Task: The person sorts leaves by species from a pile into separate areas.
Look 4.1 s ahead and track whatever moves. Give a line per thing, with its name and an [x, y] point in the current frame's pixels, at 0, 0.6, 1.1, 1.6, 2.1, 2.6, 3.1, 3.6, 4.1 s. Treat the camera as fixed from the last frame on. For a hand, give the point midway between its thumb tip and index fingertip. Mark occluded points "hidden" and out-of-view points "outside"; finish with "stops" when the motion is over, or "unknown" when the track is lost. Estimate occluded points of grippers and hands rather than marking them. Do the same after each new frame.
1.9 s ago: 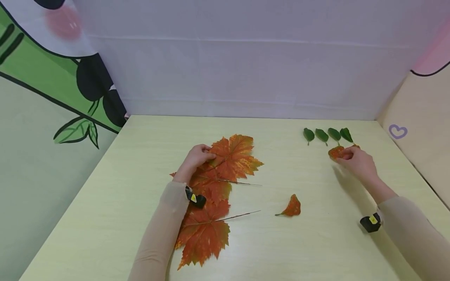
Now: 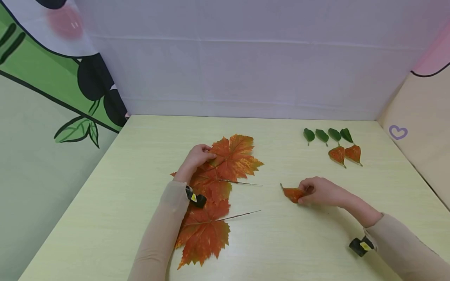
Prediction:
small orange leaf: [293, 194] [308, 170] [320, 156] [323, 153] [324, 153] stops
right hand: [293, 198] [304, 173] [315, 154] [316, 148] [316, 147] [318, 144] [283, 152] [248, 176] [224, 201]

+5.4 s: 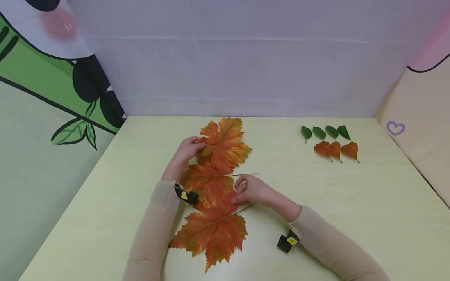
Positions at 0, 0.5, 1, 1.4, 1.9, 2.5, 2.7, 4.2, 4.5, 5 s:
large orange maple leaf: [224, 144] [201, 137] [170, 134] [159, 137] [162, 137] [166, 138] [162, 140] stops
large orange maple leaf: [207, 179] [207, 179] [207, 179] [207, 179] [207, 179] [207, 179] [207, 179] [211, 172] [216, 169] [221, 169]
left hand: [199, 142] [176, 138] [146, 138] [135, 140] unknown
right hand: [228, 194] [228, 199] [229, 200] stops

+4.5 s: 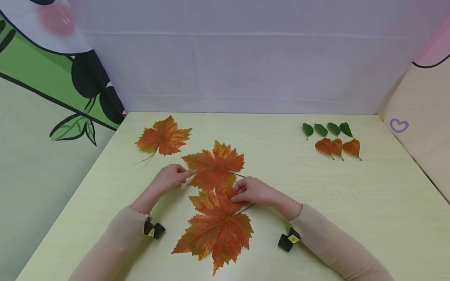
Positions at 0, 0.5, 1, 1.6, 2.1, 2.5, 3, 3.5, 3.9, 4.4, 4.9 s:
large orange maple leaf: [215, 166] [220, 166] [222, 164] [219, 166] [214, 166] [209, 158] [210, 145] [211, 135] [211, 129] stops
large orange maple leaf: [218, 225] [220, 228] [230, 214] [244, 190] [253, 168] [257, 151] [261, 139] [265, 130] [262, 132] [265, 131] [261, 134]
left hand: [185, 175] [194, 180] [193, 180] [192, 179] [185, 167] [180, 150] [184, 133] [183, 122] [182, 119] [183, 117] [187, 121]
right hand: [227, 198] [228, 201] [240, 190] [256, 171] [266, 155] [270, 143] [273, 134] [274, 131] [270, 135] [271, 136] [266, 147]

